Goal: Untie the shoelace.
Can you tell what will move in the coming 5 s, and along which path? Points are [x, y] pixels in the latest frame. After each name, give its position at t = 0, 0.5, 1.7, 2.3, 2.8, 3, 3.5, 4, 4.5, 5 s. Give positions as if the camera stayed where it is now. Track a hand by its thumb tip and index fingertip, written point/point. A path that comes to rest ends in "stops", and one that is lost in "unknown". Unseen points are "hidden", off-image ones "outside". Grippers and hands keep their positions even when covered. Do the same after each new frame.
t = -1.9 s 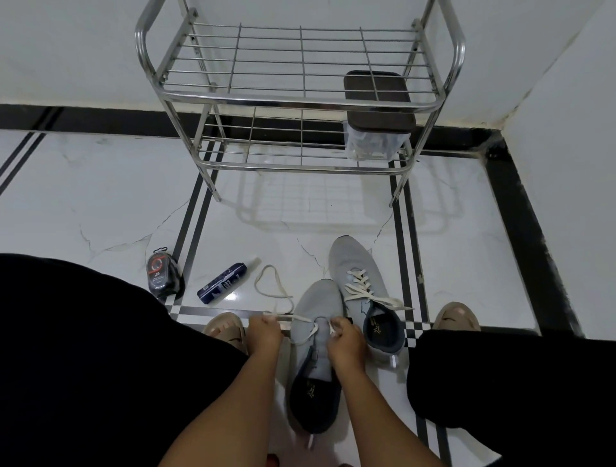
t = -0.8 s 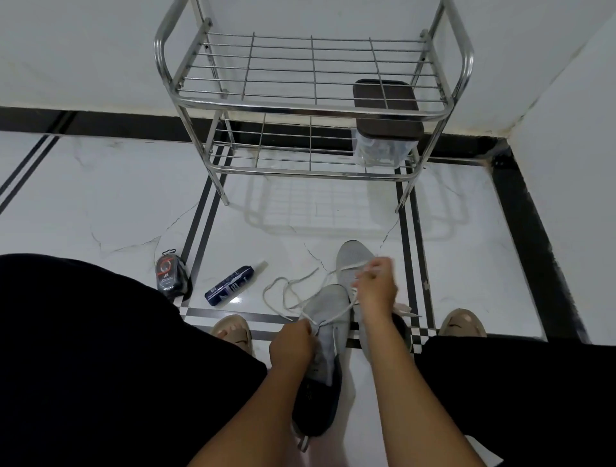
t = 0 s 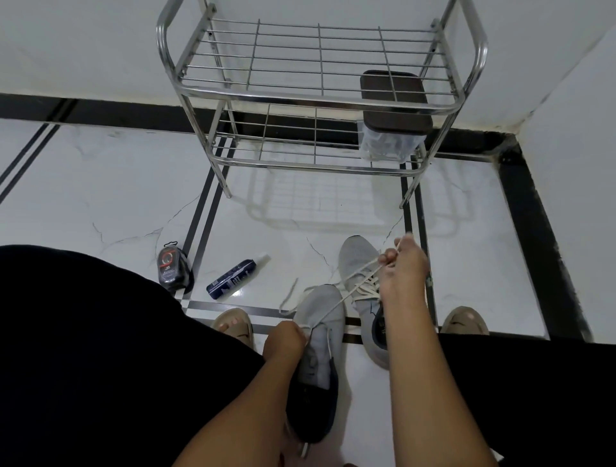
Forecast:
grey sneaker: [316, 364] [315, 365] [314, 377] [314, 377] [322, 377] [319, 376] [323, 338] stops
grey sneaker: [366, 294] [366, 294] [366, 294] [366, 294] [366, 294] [366, 294] [369, 304] [353, 329] stops
white shoelace: [348, 287] [329, 291] [386, 249] [344, 281] [435, 353] [462, 304] [441, 303] stops
white shoelace: [367, 287] [367, 287] [367, 287] [367, 287] [367, 287] [367, 287] [367, 287] [352, 317] [350, 317] [359, 316]
left hand: [304, 331]/[300, 338] [307, 330]/[304, 340] [359, 286]/[352, 293] [293, 210]/[301, 212] [318, 330]/[309, 321] [315, 350]/[295, 332] [291, 322]/[285, 320] [343, 329]/[340, 325] [339, 333]/[334, 329] [338, 334]/[339, 332]
right hand: [395, 242]/[394, 240] [322, 326]/[325, 321] [401, 214]/[404, 196] [353, 273]/[341, 286] [437, 302]/[433, 312] [452, 273]/[451, 279] [398, 343]/[395, 336] [358, 348]/[371, 353] [364, 347]/[377, 341] [440, 247]/[449, 245]

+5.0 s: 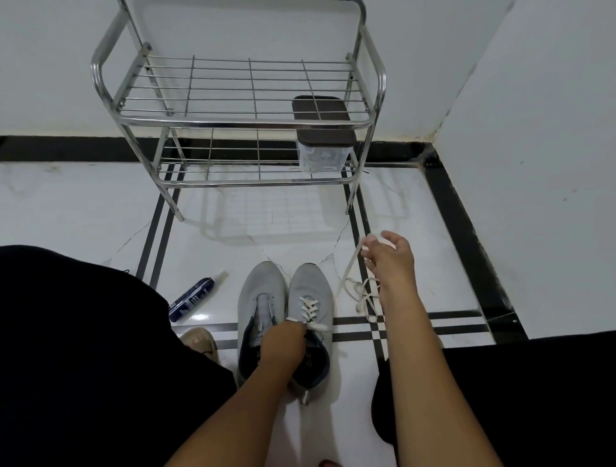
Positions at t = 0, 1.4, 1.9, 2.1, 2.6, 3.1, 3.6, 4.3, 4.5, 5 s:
grey sneaker: [311, 329] [307, 342] [308, 331] [310, 330] [308, 331] [307, 328] [306, 328] [305, 331] stops
white shoelace: [316, 313] [305, 325] [314, 313] [310, 317] [308, 315] [304, 307] [305, 313] [306, 313] [305, 314] [299, 311]
left hand: [298, 332]/[299, 332] [300, 337]/[289, 336] [300, 321]/[291, 331] [253, 296]/[255, 302] [296, 330]/[292, 332] [310, 325]/[310, 312] [294, 313]/[291, 330] [308, 304]/[306, 313] [274, 289]/[264, 279] [294, 340]/[289, 342]
right hand: [371, 237]/[379, 235] [312, 346]/[312, 347] [335, 309]/[333, 311] [377, 283]/[365, 291] [313, 341]/[319, 340] [324, 336]/[320, 338] [326, 337]/[322, 341] [325, 338]/[322, 340] [329, 345]/[328, 346] [309, 330]/[306, 327]

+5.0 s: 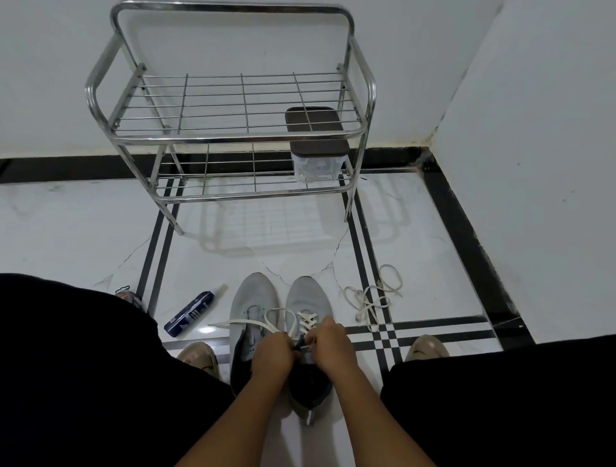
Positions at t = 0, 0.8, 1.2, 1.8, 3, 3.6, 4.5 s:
grey sneaker: [308, 347] [311, 350] [311, 353] [307, 353] [304, 357] [307, 360] [306, 363]
white shoelace: [298, 323] [309, 331] [311, 332] [306, 327] [295, 327] stops
left hand: [293, 353]/[290, 355] [291, 354]/[289, 358] [295, 357]/[284, 353] [300, 348]/[306, 332] [299, 331]/[300, 336] [295, 346]/[287, 346] [288, 351]/[285, 356]
right hand: [309, 342]/[306, 339] [337, 316]/[331, 316] [351, 310]/[368, 311] [329, 352]/[325, 357] [325, 352]/[320, 355] [333, 357]/[332, 354] [296, 350]/[297, 355]

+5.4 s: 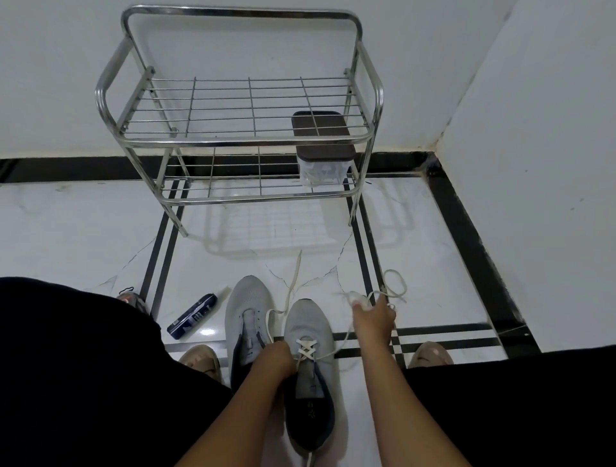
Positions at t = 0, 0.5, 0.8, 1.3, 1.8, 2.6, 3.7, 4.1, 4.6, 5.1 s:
white shoelace: [308, 348] [314, 345] [311, 348] [306, 344] [302, 343] [302, 344] [298, 337] [291, 335] [287, 339] [298, 346]
left hand: [292, 361]/[285, 361] [304, 363]/[312, 349] [306, 336]/[310, 354] [282, 307]/[287, 322] [267, 316]/[275, 319] [290, 316]/[292, 311] [306, 362]/[296, 357] [297, 361]/[295, 367] stops
right hand: [360, 304]/[374, 297] [329, 364]/[328, 364] [336, 365]/[337, 368] [333, 362]/[328, 365] [332, 365]/[327, 370] [331, 366]/[327, 369] [334, 367]/[333, 362] [309, 363]/[307, 352] [311, 356]/[309, 360] [316, 341]/[320, 353]

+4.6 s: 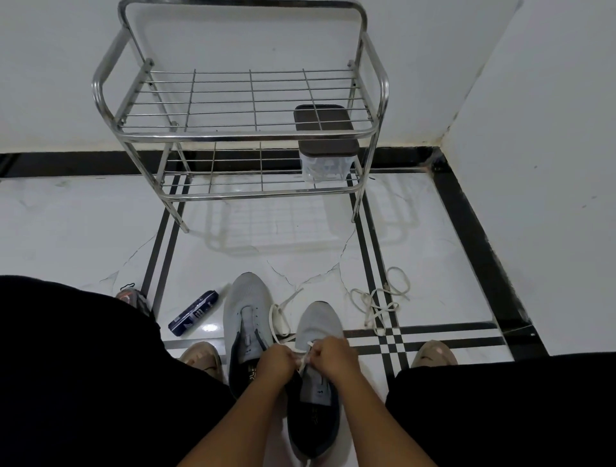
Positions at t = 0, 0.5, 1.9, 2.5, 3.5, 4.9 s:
white shoelace: [289, 337] [299, 344] [323, 354] [321, 351] [299, 346] [288, 323]
left hand: [297, 362]/[294, 364] [299, 362]/[295, 364] [311, 355]/[305, 354] [304, 362]/[306, 350] [284, 302]/[274, 314] [295, 361]/[296, 368]
right hand: [312, 355]/[311, 358] [318, 340]/[322, 351] [332, 370]/[328, 372] [330, 369]/[325, 369] [334, 366]/[329, 366] [311, 355]/[309, 358]

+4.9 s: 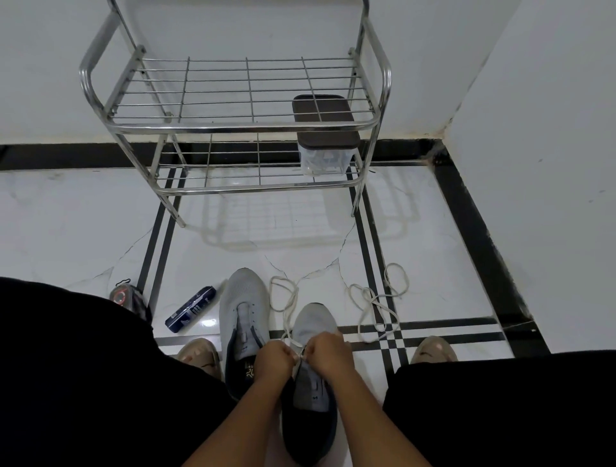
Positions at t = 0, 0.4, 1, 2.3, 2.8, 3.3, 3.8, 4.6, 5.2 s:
white shoelace: [287, 320] [287, 321] [288, 321] [324, 346] [323, 345] [325, 343] [323, 343] [322, 345] [316, 342]
left hand: [294, 358]/[294, 365] [294, 360]/[294, 364] [293, 361]/[294, 366] [313, 351]/[302, 355] [299, 352]/[300, 358] [308, 339]/[307, 347] [303, 356]/[301, 339] [295, 384]/[300, 364] [303, 331]/[303, 334]
right hand: [310, 352]/[308, 354] [312, 352]/[310, 355] [306, 352]/[304, 352] [333, 365]/[328, 362] [326, 368]/[318, 375] [335, 366]/[328, 364] [327, 362]/[322, 362] [322, 365]/[323, 366] [335, 362]/[332, 362]

